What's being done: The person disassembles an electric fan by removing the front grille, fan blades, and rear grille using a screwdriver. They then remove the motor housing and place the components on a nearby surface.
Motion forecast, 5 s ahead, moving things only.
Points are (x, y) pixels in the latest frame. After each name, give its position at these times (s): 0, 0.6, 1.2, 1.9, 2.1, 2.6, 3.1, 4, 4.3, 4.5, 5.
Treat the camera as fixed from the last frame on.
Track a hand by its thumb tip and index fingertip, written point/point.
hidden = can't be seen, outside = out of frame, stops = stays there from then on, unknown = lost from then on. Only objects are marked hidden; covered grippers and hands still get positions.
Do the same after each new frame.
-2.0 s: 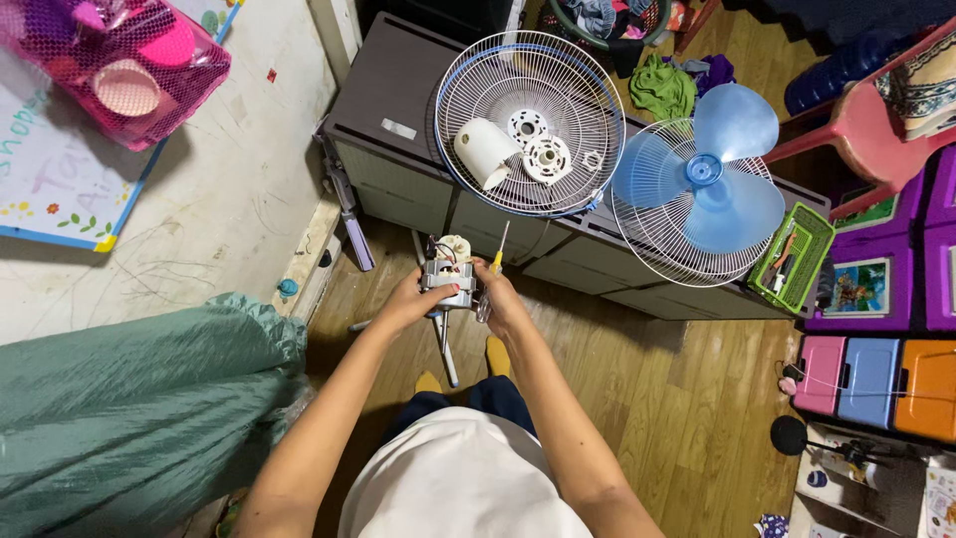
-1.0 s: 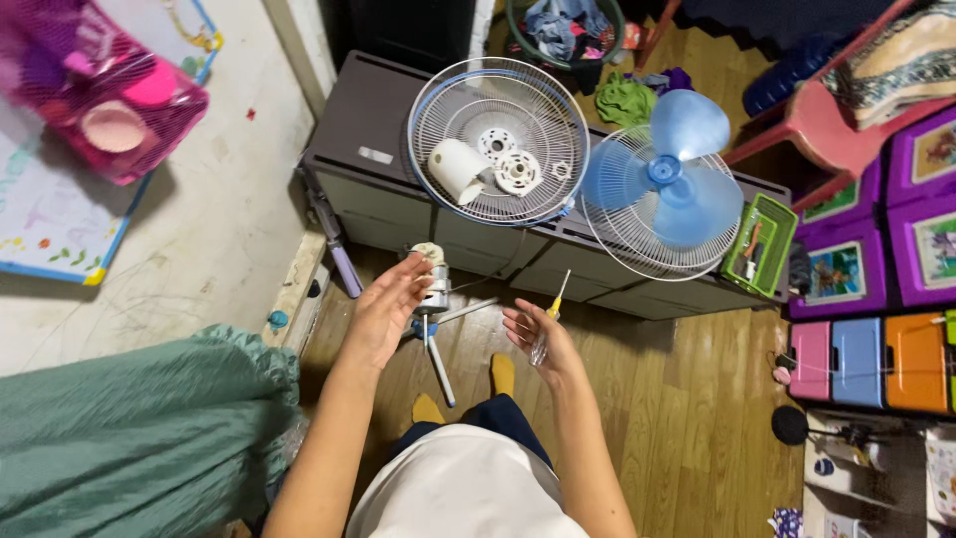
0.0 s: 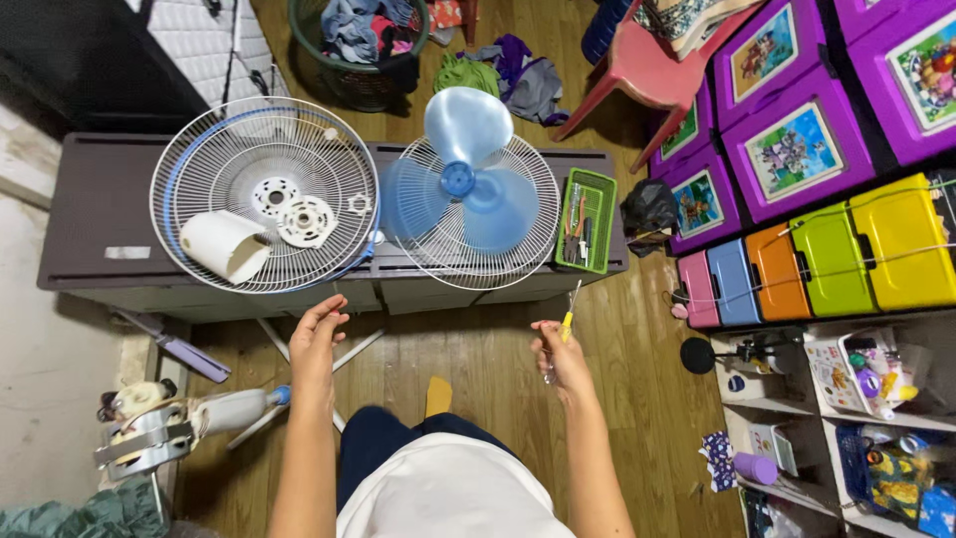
yellow-handled screwdriver: (566, 324) (581, 296) (606, 291) (591, 236) (594, 227) hidden hidden hidden hidden (596, 198) (596, 198)
blue three-blade fan propeller: (457, 179) (457, 179) (457, 179) (457, 179) (457, 179) (457, 179) (457, 179) (472, 167) (468, 146) (442, 147) (397, 150)
left hand: (334, 314)/(341, 300) (341, 251)/(353, 243) (421, 172)/(429, 168) (471, 190)/(474, 186) (463, 208)/(464, 203) (425, 193)/(445, 180) (358, 197)/(378, 171) (407, 211)/(408, 213) (396, 194)/(394, 185) (377, 196)/(374, 184) (342, 211)/(335, 202)
right hand: (545, 325)/(537, 328) (570, 296)/(569, 307) (602, 290)/(597, 291) (593, 237)/(599, 239) (594, 229)/(597, 225) (573, 188)/(569, 198) (571, 150)/(558, 152) (538, 197)/(533, 193) (546, 175)/(539, 172) (525, 174)/(517, 169) (515, 170)/(505, 170)

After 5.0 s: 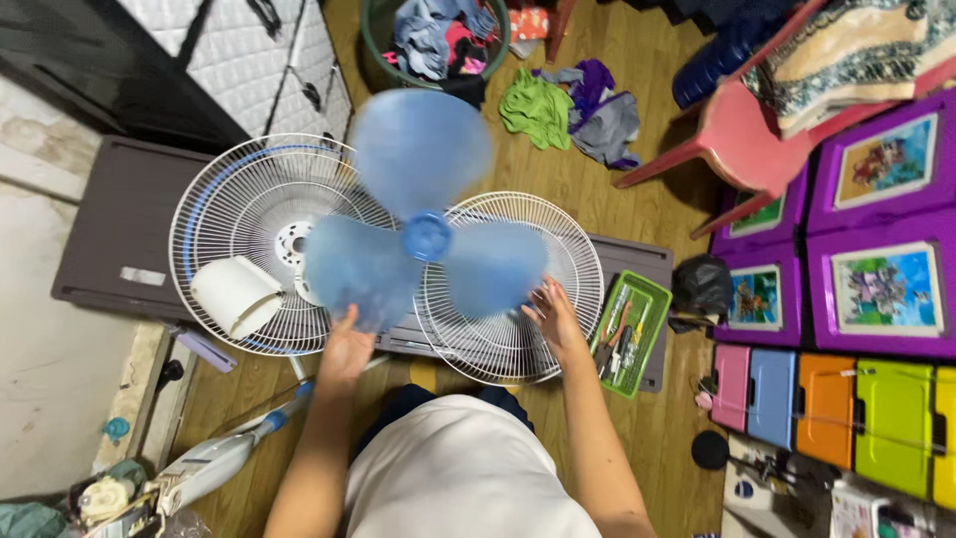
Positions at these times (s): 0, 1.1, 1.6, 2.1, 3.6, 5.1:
blue three-blade fan propeller: (427, 236) (300, 192) (292, 193) (281, 184) (449, 245) (511, 269)
white front grille with blue badge: (508, 287) (509, 286) (515, 266) (551, 257) (504, 281) (502, 288)
left hand: (352, 306)/(348, 290) (254, 291)/(243, 272) (250, 295)/(237, 276) (236, 274)/(222, 259) (371, 295)/(372, 282) (444, 310)/(434, 307)
right hand: (554, 287)/(544, 278) (567, 354)/(550, 348) (600, 337)/(564, 328) (636, 359)/(599, 355) (581, 342)/(548, 347) (578, 347)/(559, 354)

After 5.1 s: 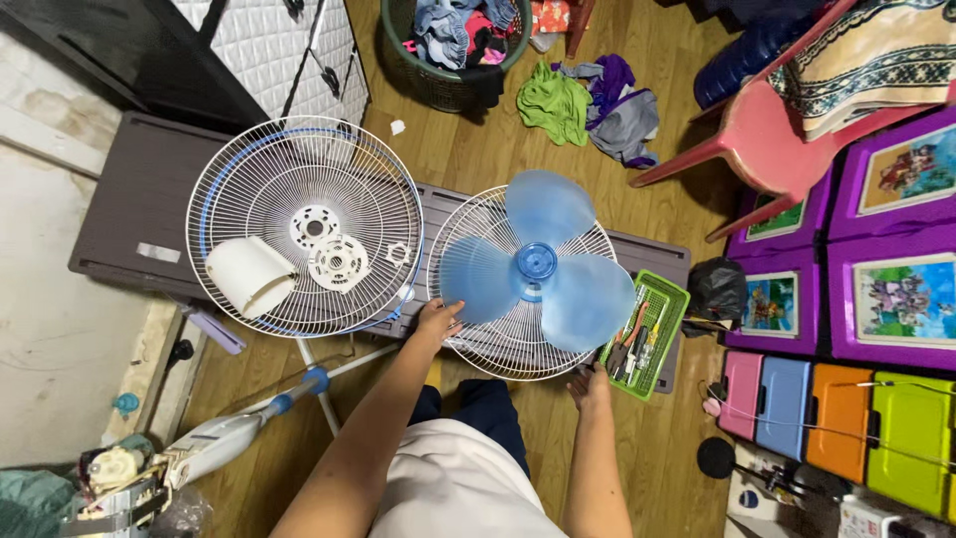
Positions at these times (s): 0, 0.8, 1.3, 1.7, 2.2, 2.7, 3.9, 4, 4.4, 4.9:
blue three-blade fan propeller: (535, 263) (542, 276) (549, 283) (555, 281) (555, 283) (552, 279) (554, 270) stops
left hand: (463, 301)/(453, 298) (467, 311)/(455, 299) (464, 309)/(449, 302) (465, 310)/(451, 304) (474, 311)/(462, 302) (488, 308)/(477, 296) (266, 336)/(295, 312) (261, 359)/(286, 333) (258, 386)/(272, 365) (269, 310)/(211, 293)
right hand: (598, 345)/(577, 352) (598, 344)/(603, 348) (608, 342)/(605, 352) (600, 340)/(611, 350) (584, 330)/(604, 334) (582, 332)/(598, 333) (503, 250)/(497, 245) (485, 256)/(478, 251) (442, 269)/(436, 266) (408, 268)/(403, 269)

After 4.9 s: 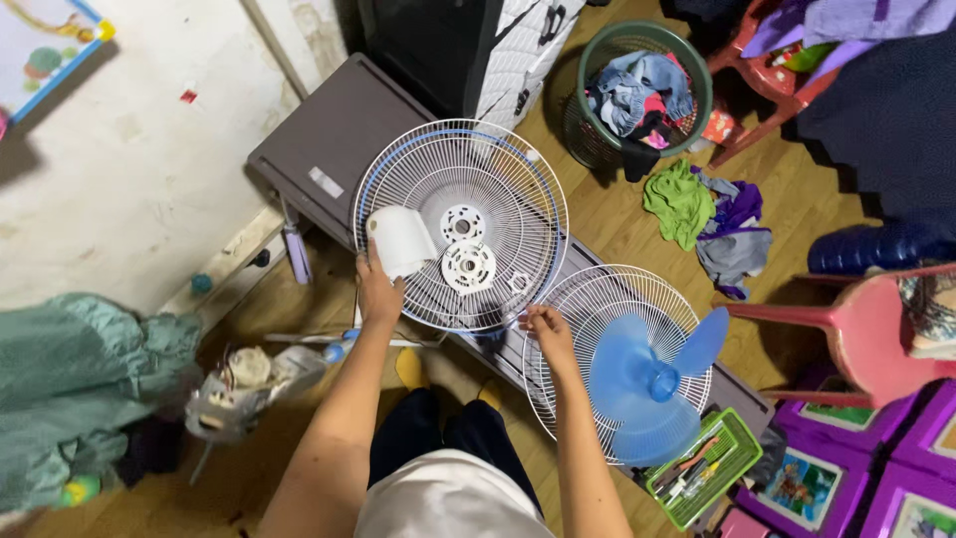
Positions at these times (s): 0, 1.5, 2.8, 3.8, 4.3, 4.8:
round white motor end plate: (468, 266) (468, 266) (479, 274) (497, 255) (462, 286) (469, 273)
left hand: (399, 279)/(368, 240) (385, 258)/(393, 213) (460, 280)/(455, 271) (471, 261)/(470, 245) (453, 285)/(446, 272) (491, 302)/(491, 283)
right hand: (534, 313)/(527, 310) (497, 283)/(501, 279) (499, 267)/(505, 261) (538, 262)/(538, 252) (539, 301)/(553, 291) (537, 306)/(541, 296)

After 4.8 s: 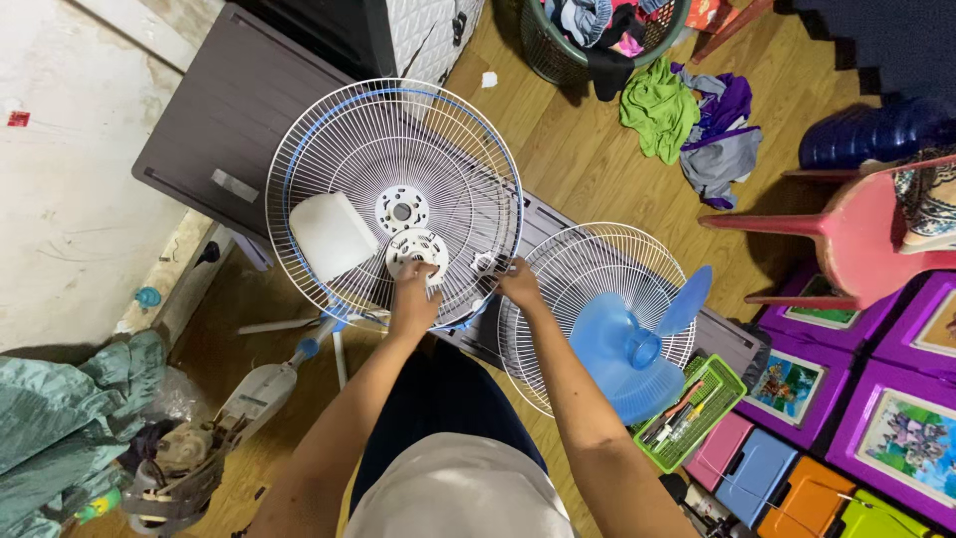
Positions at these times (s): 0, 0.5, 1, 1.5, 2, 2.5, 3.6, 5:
round white motor end plate: (417, 256) (405, 273) stops
white star-shaped lock nut: (484, 265) (498, 264) (512, 263) (526, 262) (550, 256) (579, 279) (587, 405) (778, 498)
small round white blade cap: hidden hidden hidden hidden hidden (485, 275) (519, 352) (706, 450)
left hand: (438, 293)/(436, 271) (493, 326)/(488, 316) (493, 329)/(504, 308) (486, 324)/(495, 307) (499, 321)/(511, 304) (497, 285)/(486, 262) (497, 350)/(505, 335) (692, 444)/(694, 434)
right hand: (501, 275)/(506, 262) (501, 284)/(500, 272) (498, 287)/(519, 259) (525, 263)/(536, 259) (552, 255)/(555, 257) (572, 280)/(572, 272) (587, 383)/(572, 366) (745, 472)/(749, 467)

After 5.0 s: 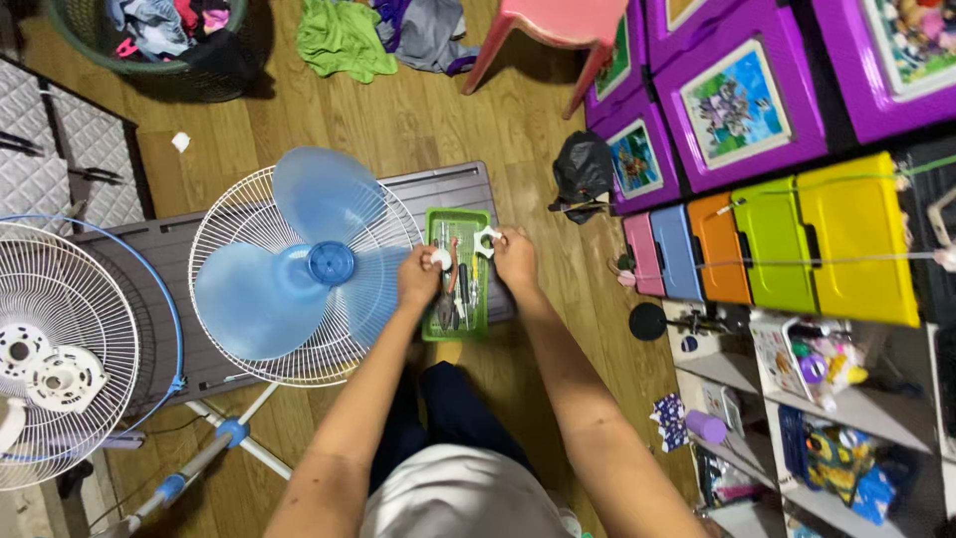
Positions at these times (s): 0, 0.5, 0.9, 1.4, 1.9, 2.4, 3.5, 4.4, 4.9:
white star-shaped lock nut: (487, 241) (469, 244) (461, 235) stops
small white plastic knob: hidden hidden hidden (474, 314) (477, 295) (480, 274) (481, 308) hidden hidden
left hand: (439, 264)/(436, 255) (457, 255)/(455, 246) (404, 291)/(409, 278) (388, 312)/(392, 303) (395, 307)/(402, 303) (387, 312)/(395, 306) (363, 323)/(371, 314) (252, 443)/(253, 425) outside
right hand: (498, 241)/(500, 233) (482, 237)/(477, 227) (491, 273)/(503, 267) (492, 302)/(498, 296) (476, 301)/(473, 297) (487, 275)/(489, 265) (479, 292)/(481, 294) (427, 345)/(418, 343) (174, 513)/(169, 502)

